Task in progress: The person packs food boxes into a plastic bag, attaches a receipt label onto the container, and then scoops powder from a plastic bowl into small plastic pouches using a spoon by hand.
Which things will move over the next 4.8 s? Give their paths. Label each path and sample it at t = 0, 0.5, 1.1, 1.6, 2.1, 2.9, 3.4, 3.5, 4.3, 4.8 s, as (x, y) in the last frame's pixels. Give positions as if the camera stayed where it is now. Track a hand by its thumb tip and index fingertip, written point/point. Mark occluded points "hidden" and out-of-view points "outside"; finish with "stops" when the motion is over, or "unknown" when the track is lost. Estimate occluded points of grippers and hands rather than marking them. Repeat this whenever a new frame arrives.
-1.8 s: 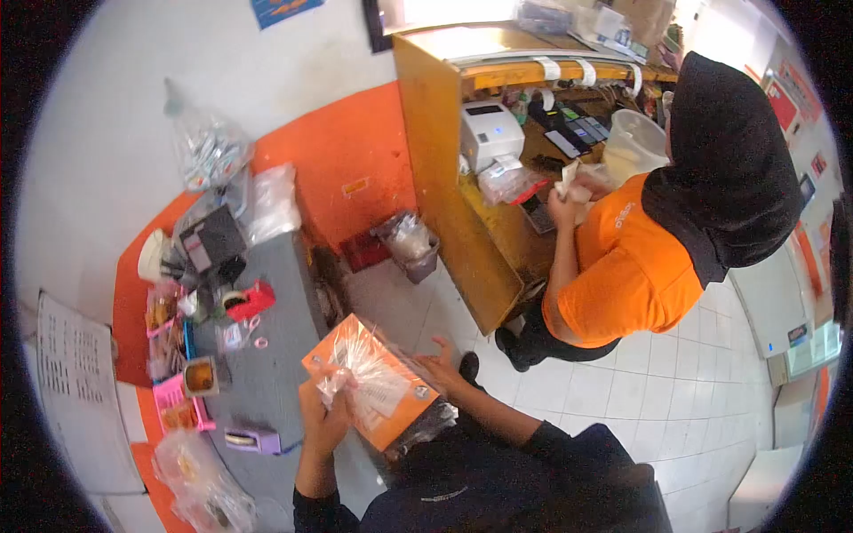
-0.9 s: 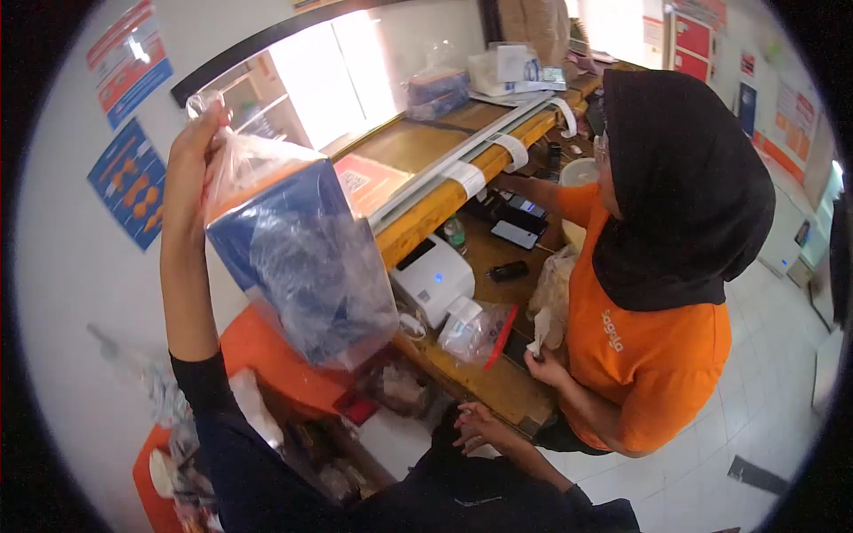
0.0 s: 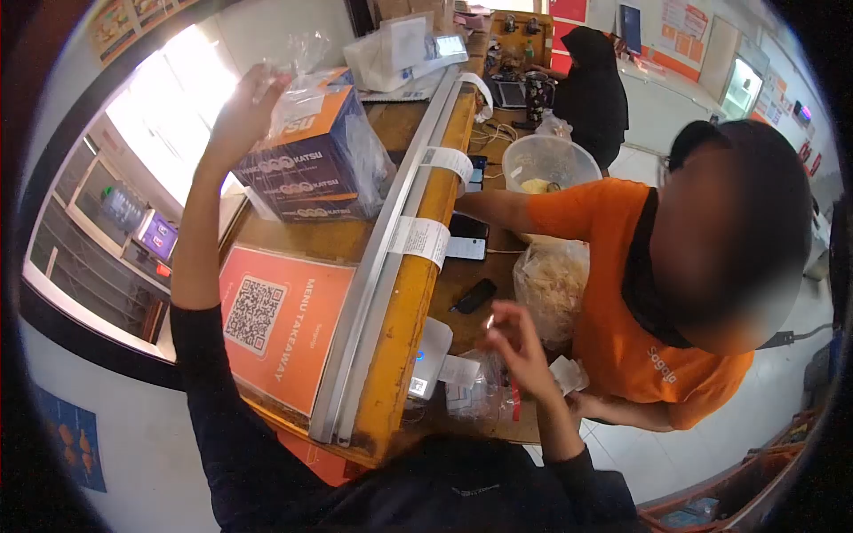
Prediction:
white receipt label: (449, 163) (444, 166) (419, 291) (347, 301) (281, 125) (298, 119) (289, 121) (293, 121) (300, 118) (312, 105)
left hand: (286, 80)/(276, 82) (301, 262)/(273, 208) (384, 256)/(407, 229) (298, 290)/(307, 254) (197, 148)/(210, 145) (324, 186)/(309, 138) (317, 189)/(295, 140) (307, 185)/(276, 140) (226, 165)/(221, 177) (247, 166)/(288, 193)
right hand: (491, 333)/(494, 308) (456, 156)/(479, 117) (458, 297)/(537, 182) (358, 344)/(383, 246) (324, 108)/(358, 63) (345, 98)/(365, 84) (339, 116)/(352, 140) (339, 115)/(353, 142) (291, 257)/(302, 248) (350, 168)/(363, 162)

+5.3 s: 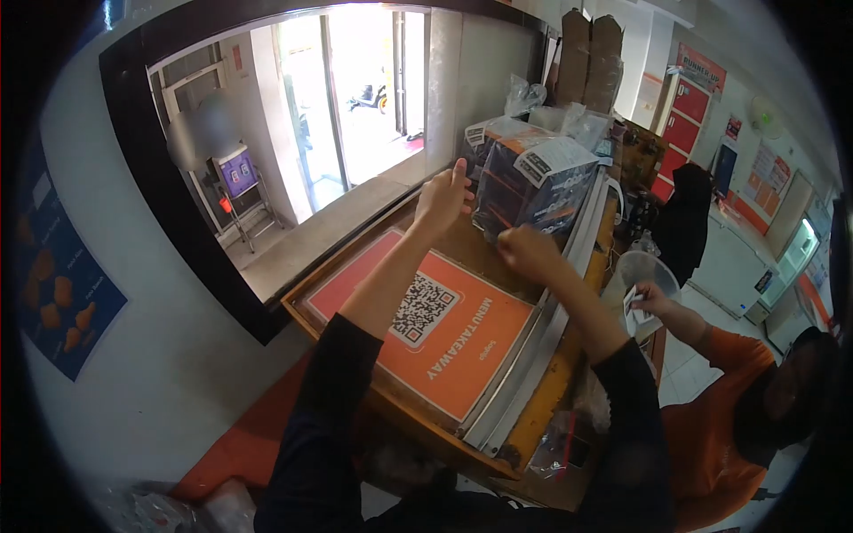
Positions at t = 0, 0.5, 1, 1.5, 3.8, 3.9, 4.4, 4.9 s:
stack of orange and navy food boxes in a plastic bag: (537, 184) (545, 169) (555, 153) (553, 155) (573, 184) stops
white receipt label: (552, 159) (566, 149) (572, 145) (573, 137) hidden hidden hidden hidden
left hand: (461, 159)/(466, 186) (470, 172)/(455, 190) (474, 188)/(455, 199) (470, 229)/(445, 214) unknown
right hand: (496, 255)/(500, 249) (509, 229)/(509, 209) (522, 210)/(506, 183) (518, 201)/(505, 182) unknown

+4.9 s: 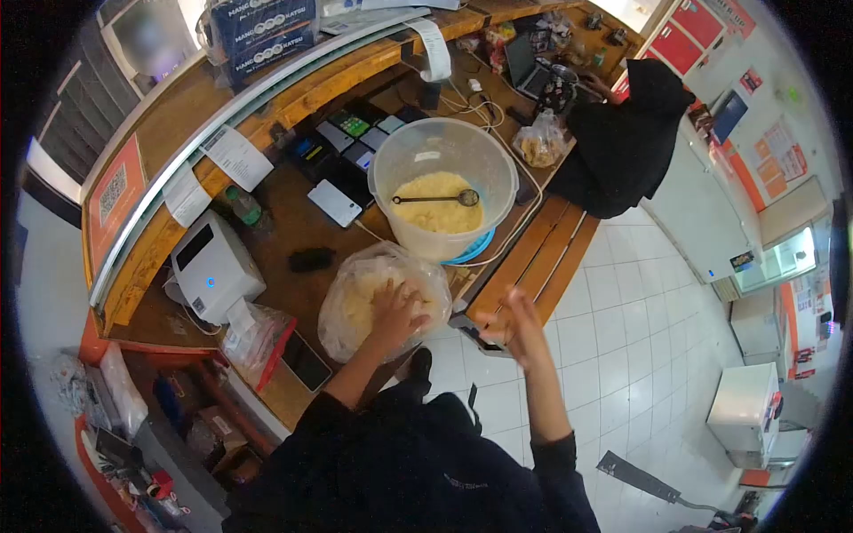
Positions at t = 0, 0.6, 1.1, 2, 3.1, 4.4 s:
clear plastic bag of pale yellow food: (382, 302) (365, 312) (358, 309) (325, 327) stops
translucent plastic tub of yellow powder: (441, 187) (458, 188) (549, 207) (588, 241) (485, 174) (482, 176)
round blue plastic lid: (469, 245) (469, 245) (469, 245) (438, 217) (314, 269) (408, 290)
labelled pack of small plastic pouches: hidden hidden (438, 208) (432, 215) (305, 269) (397, 290)
black long-handled spoon: (440, 199) (451, 197) (538, 199) (582, 239) (475, 184) (479, 184)
left hand: (424, 317)/(419, 298) (382, 325)/(374, 316) (392, 291)/(371, 276) (401, 219)/(388, 221) (271, 315)/(272, 312) (346, 307)/(343, 308)
right hand: (516, 294)/(504, 290) (519, 217)/(515, 207) (613, 241)/(608, 225) (638, 275)/(631, 273) (542, 190)/(539, 191) (410, 263)/(411, 255)

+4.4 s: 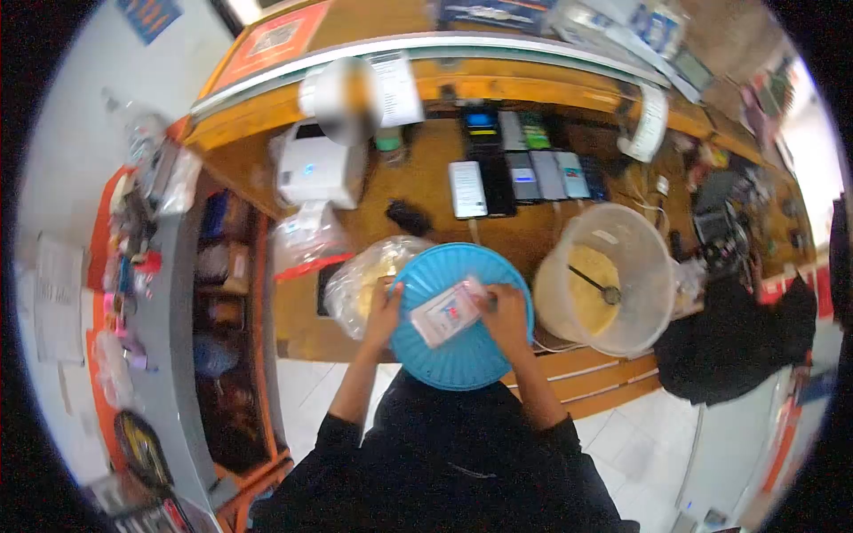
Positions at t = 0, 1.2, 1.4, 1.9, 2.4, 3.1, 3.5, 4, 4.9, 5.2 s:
round blue plastic lid: (460, 316) (472, 307) (472, 306) (473, 307) (471, 307) (470, 307) (463, 299) (466, 299) (477, 269) (481, 274)
labelled pack of small plastic pouches: (448, 312) (455, 314) (454, 314) (453, 314) (455, 310) (441, 312) (446, 308) (452, 308) (503, 271) (511, 274)
small clear plastic pouch: hidden hidden hidden hidden hidden hidden hidden (499, 294) (554, 351) (544, 354)
left hand: (398, 285)/(396, 283) (443, 293)/(431, 264) (440, 292)/(430, 266) (441, 293)/(431, 268) (438, 292)/(432, 271) (435, 291)/(427, 270) (422, 285)/(423, 272) (426, 287)/(427, 272) (445, 272)/(437, 270) (449, 290)/(421, 268)
right hand: (480, 299)/(487, 292) (486, 307)/(496, 304) (491, 299)/(497, 299) (490, 306)/(496, 303) (501, 295)/(504, 293) (479, 308)/(485, 298) (494, 294)/(505, 274) (515, 285)/(521, 267) (575, 348)/(583, 338) (561, 343)/(574, 332)

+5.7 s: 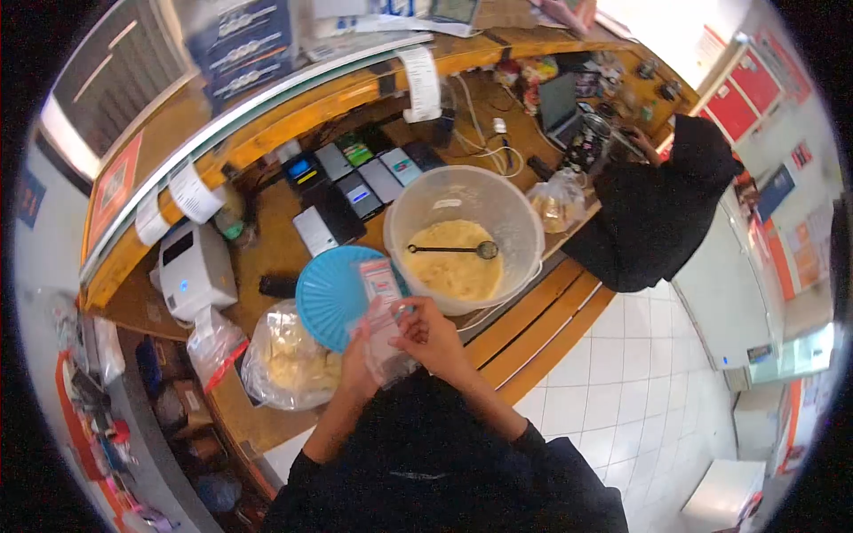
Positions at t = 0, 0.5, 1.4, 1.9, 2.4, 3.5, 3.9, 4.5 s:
small clear plastic pouch: (386, 342) (401, 345) (389, 361) (371, 355) (380, 352) (322, 344) (320, 342) (334, 338)
black long-handled spoon: (453, 249) (453, 249) (453, 249) (453, 249) (453, 249) (428, 251) (429, 221) (426, 222)
left hand: (374, 320)/(390, 304) (379, 341)/(382, 327) (395, 356)/(393, 364) (375, 350)/(367, 346) (385, 345)/(373, 341) (339, 351)/(316, 313) (310, 333)/(315, 311) (338, 340)/(331, 305)
right hand: (396, 338)/(406, 307) (423, 331)/(423, 314) (393, 361)/(396, 356) (386, 353)/(389, 342) (391, 327)/(397, 314) (439, 251)/(439, 242) (439, 225)/(438, 225) (421, 220)/(430, 223)

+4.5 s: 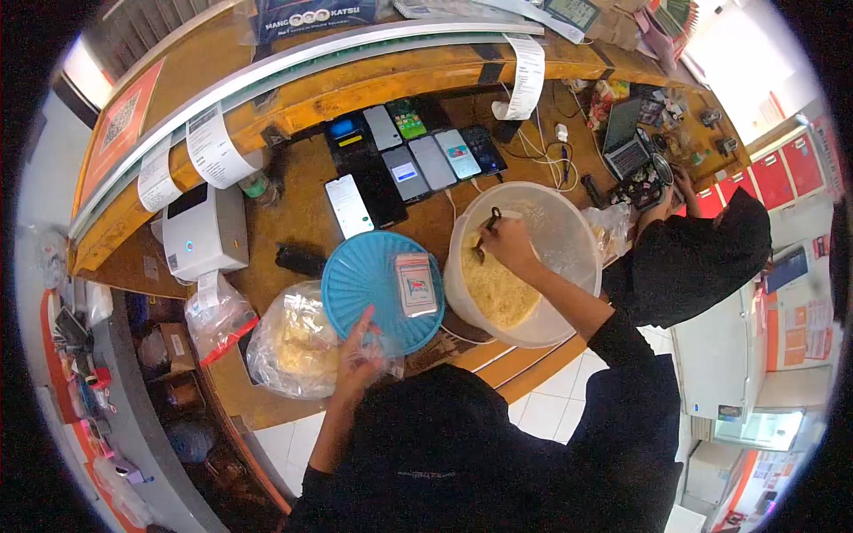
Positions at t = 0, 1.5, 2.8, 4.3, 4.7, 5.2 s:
small clear plastic pouch: (373, 353) (562, 276) (537, 288) (358, 367) (436, 381) (407, 386)
black long-handled spoon: (486, 233) (631, 304) (547, 324) stops
left hand: (382, 362)/(370, 311) (567, 294)/(565, 256) (545, 297)/(544, 280) (329, 337)/(327, 321) (426, 346)/(425, 338) (420, 361)/(414, 359)
right hand: (482, 231)/(489, 235) (613, 302)/(620, 288) (568, 295)/(571, 290) (382, 355)/(390, 348) (453, 349)/(456, 343) (429, 372)/(431, 357)

